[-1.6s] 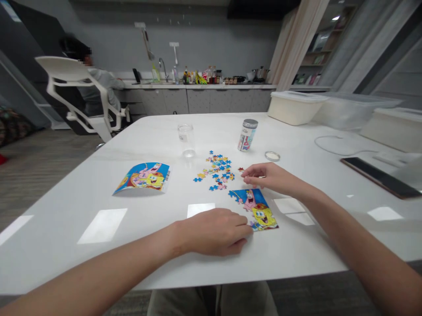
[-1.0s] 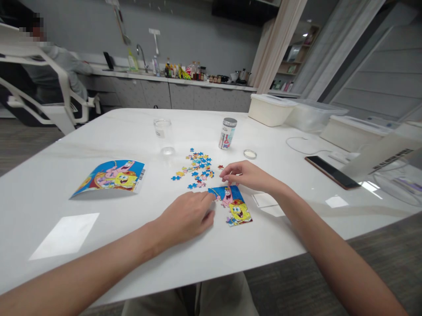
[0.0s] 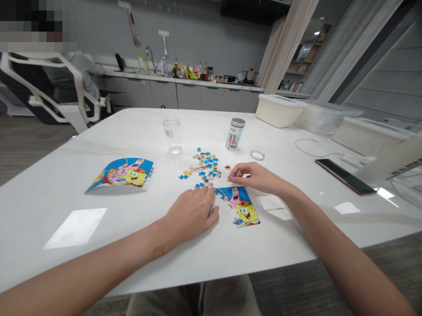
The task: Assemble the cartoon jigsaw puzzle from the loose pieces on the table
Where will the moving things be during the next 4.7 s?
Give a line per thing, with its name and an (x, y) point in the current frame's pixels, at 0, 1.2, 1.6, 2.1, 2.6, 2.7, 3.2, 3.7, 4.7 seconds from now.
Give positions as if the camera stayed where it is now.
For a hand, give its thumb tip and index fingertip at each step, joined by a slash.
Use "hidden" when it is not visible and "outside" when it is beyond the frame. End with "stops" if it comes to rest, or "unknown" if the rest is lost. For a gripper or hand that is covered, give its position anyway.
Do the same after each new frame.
left hand: (215, 207)/(212, 199) (213, 204)/(211, 206) (206, 195)/(203, 196) (191, 186)/(193, 189) (208, 185)/(209, 188) (207, 185)/(209, 188) (205, 188)/(202, 189) (216, 187)/(216, 188) (219, 191)/(215, 188)
right hand: (230, 181)/(230, 182) (230, 180)/(224, 185) (235, 177)/(230, 181) (233, 179)/(231, 180) (231, 177)/(230, 179) (231, 177)/(230, 179) (232, 178)/(231, 179) (232, 178)/(231, 179) (220, 187)/(221, 189)

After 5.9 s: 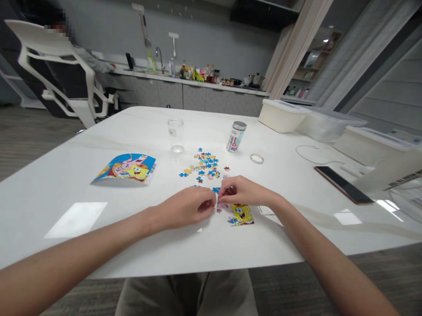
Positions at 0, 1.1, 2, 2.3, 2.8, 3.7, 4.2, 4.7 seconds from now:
left hand: (210, 207)/(212, 212) (208, 220)/(212, 222) (209, 223)/(213, 221) (207, 217)/(206, 220) (211, 218)/(214, 221) (210, 216)/(219, 218) stops
right hand: (221, 201)/(220, 204) (222, 184)/(221, 189) (225, 178)/(225, 184) (227, 177)/(226, 183) (234, 174)/(234, 179) (231, 178)/(229, 177) (231, 178)/(229, 178) (225, 204)/(221, 204)

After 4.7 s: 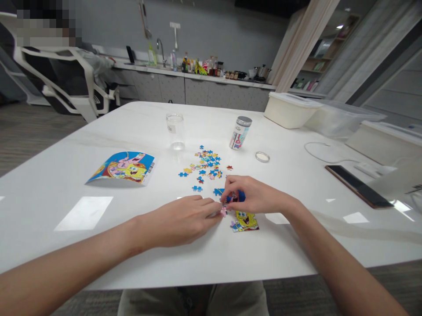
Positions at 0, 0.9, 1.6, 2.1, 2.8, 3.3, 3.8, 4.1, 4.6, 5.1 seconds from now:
left hand: (209, 222)/(218, 221) (213, 224)/(215, 224) (213, 222)/(223, 218) (213, 222)/(225, 219) (211, 218)/(223, 215) (210, 216)/(217, 207) (211, 216)/(218, 208) (211, 216)/(216, 212) (210, 216)/(216, 214) (211, 217)/(218, 216)
right hand: (227, 208)/(223, 207) (226, 217)/(223, 211) (234, 203)/(228, 204) (236, 206)/(228, 211) (239, 185)/(232, 188) (238, 183)/(235, 187) (238, 182)/(236, 186) (253, 171)/(252, 169) (231, 178)/(233, 179) (231, 182)/(232, 182)

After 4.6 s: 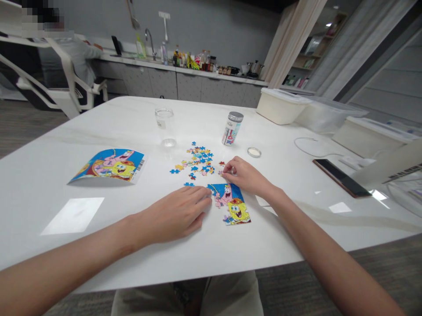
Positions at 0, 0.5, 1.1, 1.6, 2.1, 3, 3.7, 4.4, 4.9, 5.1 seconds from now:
pale pink patterned jigsaw piece: (221, 173) (221, 176) (223, 206) stops
left hand: (202, 212)/(208, 209) (203, 212)/(210, 211) (204, 213)/(210, 212) (204, 213)/(210, 212) (204, 215)/(218, 214) (204, 216)/(218, 214) (210, 235)/(225, 233) stops
right hand: (224, 174)/(225, 175) (223, 178)/(224, 177) (226, 205)/(221, 207) (226, 205)/(220, 209) (228, 202)/(223, 206) (227, 207)/(221, 211) (226, 208)/(221, 210) (225, 206)/(224, 210) stops

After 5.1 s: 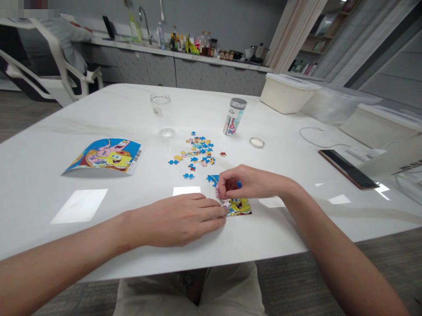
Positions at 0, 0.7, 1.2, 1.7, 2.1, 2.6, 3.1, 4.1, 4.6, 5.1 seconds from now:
pale pink patterned jigsaw piece: (222, 197) (222, 197) (225, 199) (227, 194) (225, 192) (225, 189) (237, 168) stops
left hand: (210, 227)/(223, 226) (211, 226)/(223, 226) (210, 226)/(223, 228) (210, 227)/(222, 226) (210, 227)/(222, 227) (210, 226)/(222, 230) (197, 195)/(206, 194) (177, 173)/(176, 163) (179, 170)/(173, 162) (182, 155)/(185, 152)
right hand: (227, 198)/(224, 200) (225, 197)/(222, 198) (228, 205)/(224, 201) (226, 197)/(221, 198) (227, 193)/(225, 195) (228, 187)/(223, 189) (241, 159)/(236, 156) (229, 166)/(220, 160) (230, 164)/(223, 163) (229, 164)/(223, 161)

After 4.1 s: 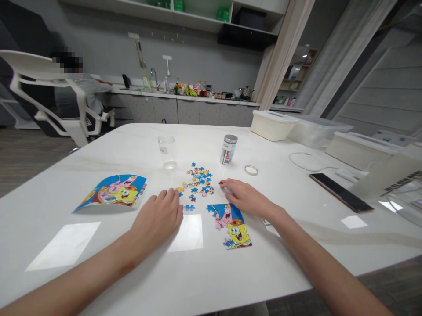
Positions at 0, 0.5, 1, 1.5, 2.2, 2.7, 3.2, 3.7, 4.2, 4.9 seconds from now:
pink and yellow jigsaw piece: (185, 185) (185, 185) (185, 184) (206, 198) (221, 225) (223, 228) stops
left hand: (179, 205)/(179, 195) (181, 202)/(176, 194) (184, 186)/(187, 183) (204, 197)/(202, 199) (212, 259)/(219, 256) (214, 259)/(218, 255) (214, 257)/(219, 255) (213, 258)/(221, 253) (210, 258)/(220, 252) (208, 258)/(215, 254)
right hand: (228, 195)/(219, 189) (229, 193)/(222, 192) (227, 193)/(222, 190) (211, 202)/(208, 201) (224, 226)/(219, 227) (229, 227)/(222, 231) (228, 230)/(225, 230) (224, 207)/(224, 210) (234, 195)/(237, 193) (235, 198)/(235, 197)

